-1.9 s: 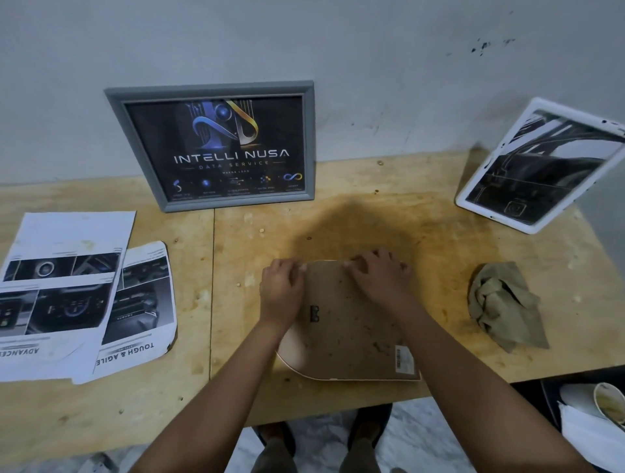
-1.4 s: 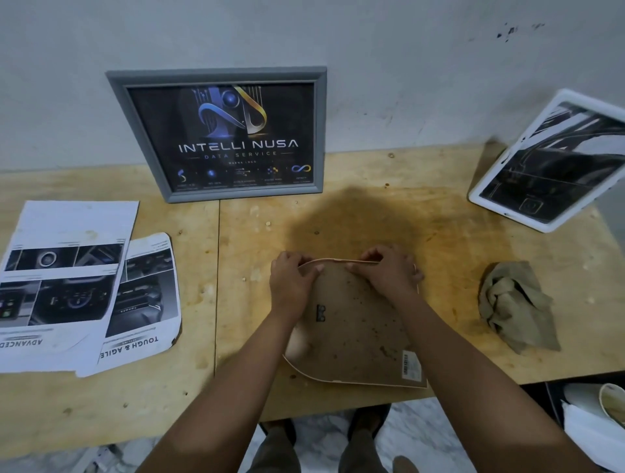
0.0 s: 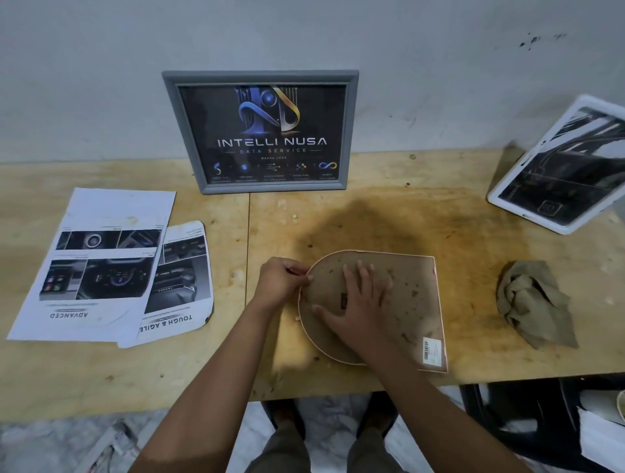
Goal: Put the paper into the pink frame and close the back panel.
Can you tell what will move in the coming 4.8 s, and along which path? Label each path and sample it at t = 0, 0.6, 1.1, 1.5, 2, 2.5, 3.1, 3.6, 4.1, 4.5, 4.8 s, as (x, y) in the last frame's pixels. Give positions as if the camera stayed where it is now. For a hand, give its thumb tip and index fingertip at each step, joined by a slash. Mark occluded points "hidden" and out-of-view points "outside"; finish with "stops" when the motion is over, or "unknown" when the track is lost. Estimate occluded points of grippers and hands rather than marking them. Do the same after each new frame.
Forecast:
pink arched picture frame: (374, 309) (368, 307) (372, 307) (374, 307) (376, 308) (373, 306) (376, 304) (397, 280) (414, 219) (403, 254) (405, 287)
left hand: (312, 279)/(311, 271) (350, 285)/(343, 260) (352, 295)/(347, 266) (353, 294)/(346, 266) (356, 296)/(348, 263) (357, 297)/(346, 271) (333, 266)/(325, 247) (323, 243)/(339, 248) (321, 185)/(354, 185) (319, 227)/(342, 231) (332, 263)/(346, 267)
right hand: (317, 303)/(347, 260) (391, 293)/(416, 267) (394, 295)/(415, 272) (386, 309)/(404, 284) (367, 336)/(404, 280) (421, 341)/(443, 317) (404, 366)/(434, 309) (448, 311)/(477, 286) (501, 211)/(520, 202) (494, 245)/(479, 239) (478, 278)/(475, 264)

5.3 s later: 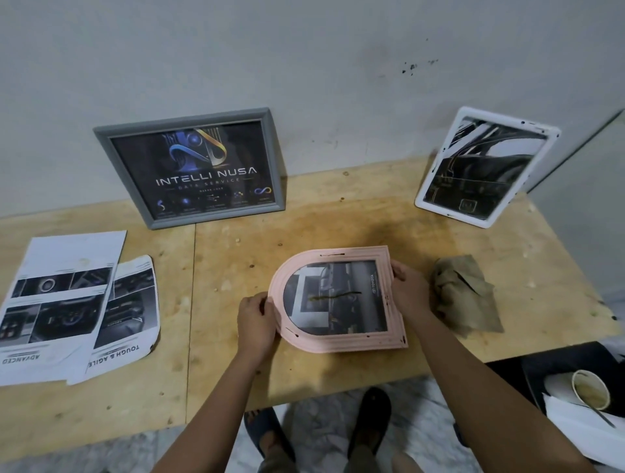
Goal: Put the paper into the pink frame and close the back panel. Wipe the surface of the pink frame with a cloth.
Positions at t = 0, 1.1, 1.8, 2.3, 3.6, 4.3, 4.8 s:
brown cloth: (465, 295) (333, 238) (308, 266) (312, 262) (391, 273) (379, 245) (389, 285)
left hand: (266, 298)/(269, 293) (274, 291)/(274, 278) (282, 289)/(277, 267) (289, 278)/(282, 256) (289, 284)/(282, 257) (292, 274)/(285, 255) (288, 277)/(284, 258)
right hand: (394, 280)/(380, 259) (341, 245)/(331, 230) (309, 279)/(287, 261) (322, 281)/(296, 263) (406, 282)/(388, 274) (386, 252)/(375, 239) (400, 304)/(383, 288)

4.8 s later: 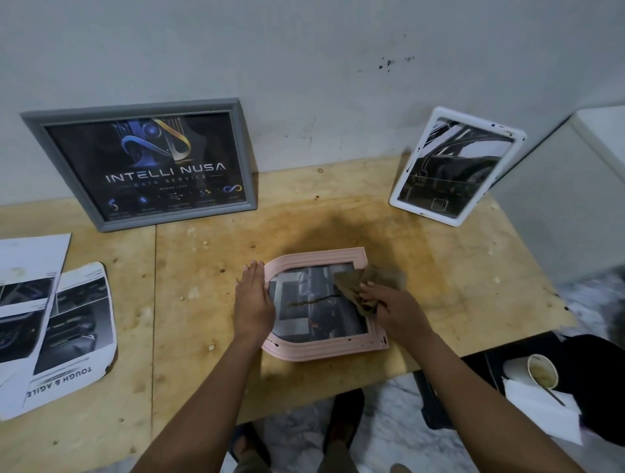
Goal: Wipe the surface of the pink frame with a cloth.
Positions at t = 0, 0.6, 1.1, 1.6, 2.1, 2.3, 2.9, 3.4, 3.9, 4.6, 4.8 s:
brown cloth: (366, 286) (418, 295) (401, 322) (397, 344) (366, 346) (341, 359) (317, 360) (312, 354) (307, 348) (319, 343) (304, 334)
left hand: (263, 282)/(257, 261) (260, 285)/(254, 265) (258, 293)/(250, 290) (260, 295)/(252, 293) (265, 289)/(255, 284) (255, 299)/(242, 292) (263, 295)/(254, 284) (266, 295)/(257, 287) (264, 295)/(253, 287) (262, 298)/(249, 296) (264, 299)/(251, 298)
right hand: (379, 305)/(361, 289) (442, 291)/(432, 294) (380, 330)/(377, 318) (365, 357)/(369, 345) (330, 359)/(336, 346) (303, 378)/(309, 358) (279, 376)/(277, 352) (278, 371)/(274, 347) (275, 364)/(266, 344) (305, 350)/(291, 337) (277, 353)/(262, 340)

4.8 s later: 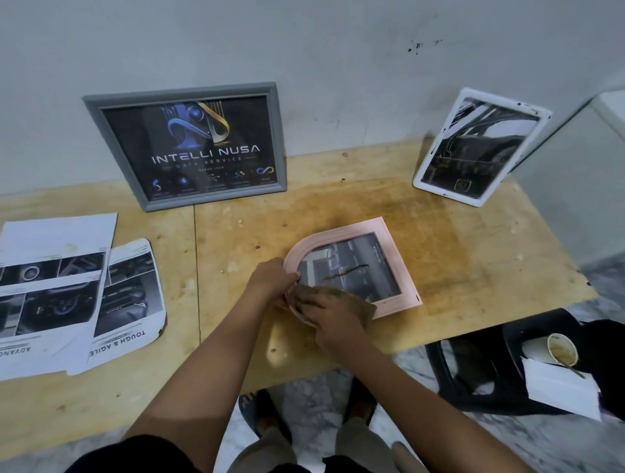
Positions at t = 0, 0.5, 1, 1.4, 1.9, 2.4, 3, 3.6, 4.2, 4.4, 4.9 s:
brown cloth: (339, 302) (350, 310) (377, 305) (442, 282) (404, 271) (411, 280) (418, 305) (366, 316) (411, 294) (393, 307) (443, 260)
left hand: (298, 272)/(285, 272) (297, 271)/(283, 269) (296, 273)/(284, 269) (295, 270)/(281, 274) (290, 270)/(277, 255) (290, 274)/(280, 258) (290, 277)/(282, 259) (292, 276)/(287, 267) (291, 271)/(286, 258) stops
right hand: (315, 318)/(299, 308) (330, 336)/(316, 330) (368, 321)/(356, 320) (464, 273)/(445, 271) (408, 290)/(396, 270) (408, 296)/(404, 287) (424, 313)/(419, 297) (372, 317)/(362, 319) (393, 314)/(380, 293) (369, 328)/(353, 308) (461, 250)/(447, 250)

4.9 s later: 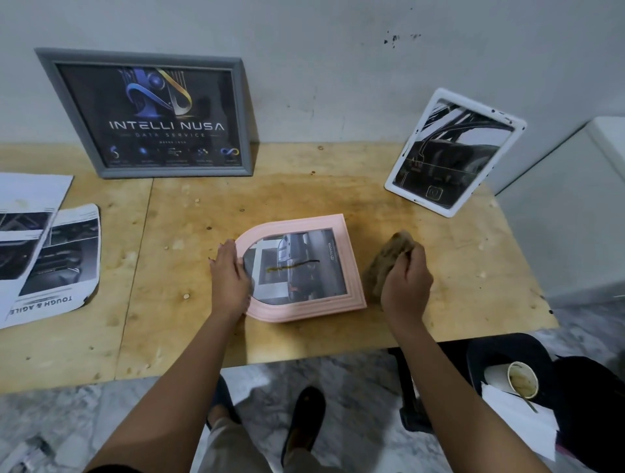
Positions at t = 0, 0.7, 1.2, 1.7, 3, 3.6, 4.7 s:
brown cloth: (388, 263) (361, 277) (377, 304) (355, 306) (303, 257) (295, 256) (345, 266)
left hand: (236, 258)/(235, 243) (234, 262)/(241, 251) (234, 263)/(237, 247) (234, 263)/(235, 246) (237, 263)/(233, 245) (235, 269)/(233, 245) (231, 271)/(231, 246)
right hand: (406, 254)/(393, 253) (348, 284)/(339, 276) (351, 293)/(348, 287) (332, 317)/(324, 316) (287, 263)/(299, 245) (266, 277)/(263, 256) (332, 262)/(337, 278)

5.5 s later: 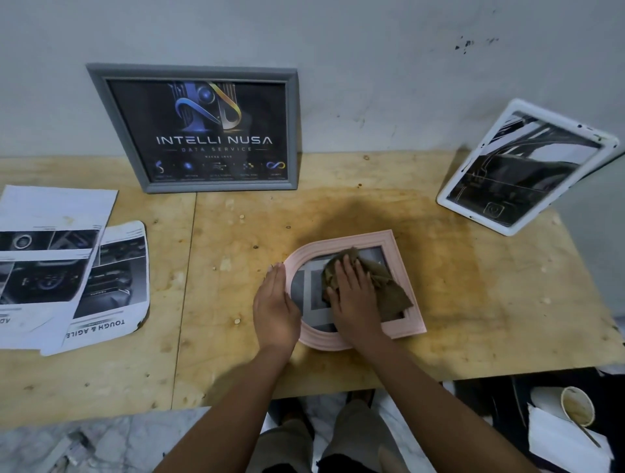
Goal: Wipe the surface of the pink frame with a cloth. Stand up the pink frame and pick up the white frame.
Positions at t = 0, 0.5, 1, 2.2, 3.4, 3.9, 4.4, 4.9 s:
pink arched picture frame: (350, 289) (346, 290) (349, 290) (376, 169) (366, 131) (367, 129) (362, 133) (362, 133)
brown cloth: (370, 286) (404, 268) (488, 313) (487, 280) stops
left hand: (279, 297)/(277, 266) (281, 293)/(279, 267) (280, 278)/(272, 266) (381, 82)/(377, 70) (352, 68)/(356, 55) (346, 64)/(351, 52) (479, 104)/(482, 100) (521, 95)/(518, 117)
right hand: (332, 283)/(339, 257) (422, 255)/(409, 263) (435, 297)/(442, 278) (389, 209)/(391, 205) (361, 185)/(361, 190) (374, 187)/(370, 187) (560, 226)/(558, 221) (536, 214)/(532, 206)

